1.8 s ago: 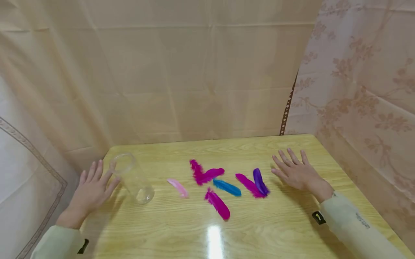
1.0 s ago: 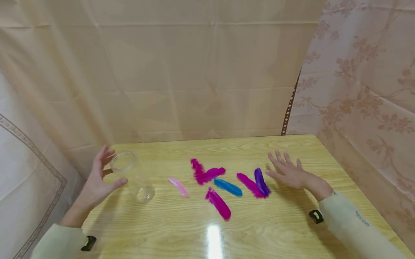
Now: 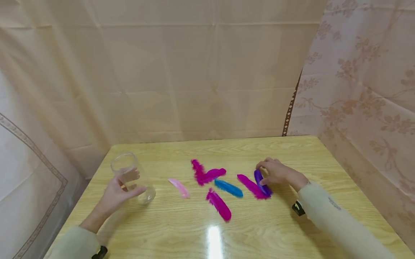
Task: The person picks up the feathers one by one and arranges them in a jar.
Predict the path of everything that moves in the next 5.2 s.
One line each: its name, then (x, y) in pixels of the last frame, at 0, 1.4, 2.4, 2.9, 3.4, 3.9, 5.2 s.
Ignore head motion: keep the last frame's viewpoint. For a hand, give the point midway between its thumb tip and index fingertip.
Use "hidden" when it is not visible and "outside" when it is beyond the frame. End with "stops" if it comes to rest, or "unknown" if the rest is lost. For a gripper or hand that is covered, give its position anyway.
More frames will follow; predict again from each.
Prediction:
purple feather: (261, 183) (269, 190) (266, 185) (265, 184) (258, 182) (249, 184) (230, 180)
right hand: (258, 176) (255, 173) (258, 175) (254, 174) (247, 171) (243, 173) (225, 170)

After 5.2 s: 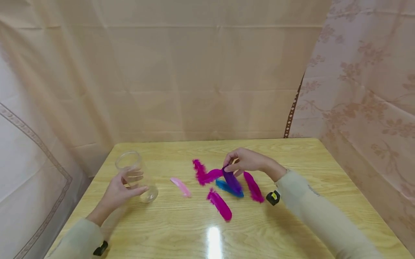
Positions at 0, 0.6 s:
purple feather: (231, 181) (219, 183)
right hand: (226, 170) (215, 170)

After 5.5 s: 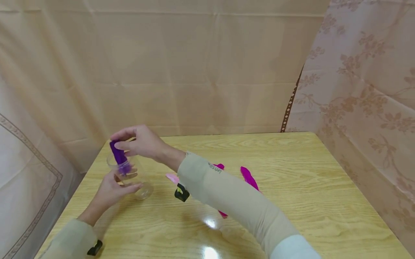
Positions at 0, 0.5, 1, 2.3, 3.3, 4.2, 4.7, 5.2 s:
purple feather: (121, 157) (126, 167) (137, 183) stops
light pink feather: (174, 178) (174, 178) (174, 178) (174, 178) (180, 191) (181, 194) (181, 194) (172, 197)
right hand: (114, 144) (117, 139) (127, 137) (168, 179) (177, 189) (172, 190) (172, 191) (163, 192)

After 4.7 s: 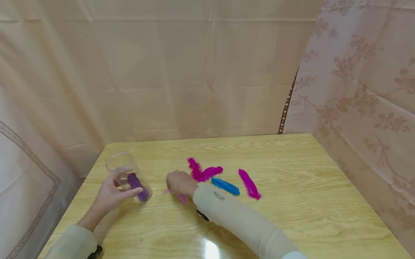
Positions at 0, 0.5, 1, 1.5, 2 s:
light pink feather: (179, 196) (170, 198) (166, 194) (160, 190) (156, 187)
fluffy magenta feather: (195, 168) (195, 168) (195, 168) (207, 162) (206, 162)
right hand: (171, 193) (162, 194) (157, 189) (151, 182) (148, 179)

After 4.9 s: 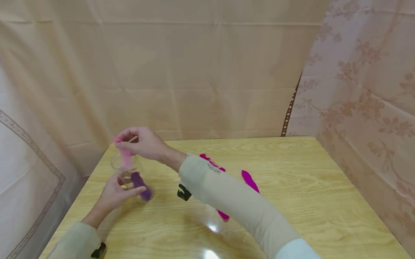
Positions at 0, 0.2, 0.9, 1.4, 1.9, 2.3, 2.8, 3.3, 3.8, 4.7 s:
light pink feather: (125, 153) (125, 154) (127, 157) (143, 190) stops
right hand: (116, 145) (116, 147) (116, 147) (114, 147) (115, 146) (129, 140) (173, 146) (194, 164) (202, 175) (204, 179)

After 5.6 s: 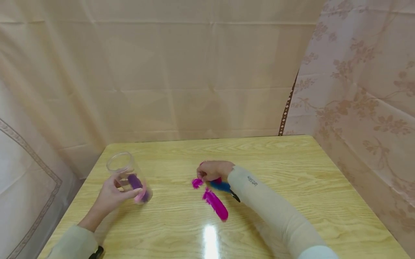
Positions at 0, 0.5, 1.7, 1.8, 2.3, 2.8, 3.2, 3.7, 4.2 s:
magenta feather: (200, 181) (200, 181) (196, 175) (194, 174) (188, 173) (181, 172) (177, 170) (171, 157) (164, 149)
right hand: (202, 181) (203, 181) (193, 170) (192, 170) (188, 171) (185, 171) (179, 168) (170, 157) (161, 149)

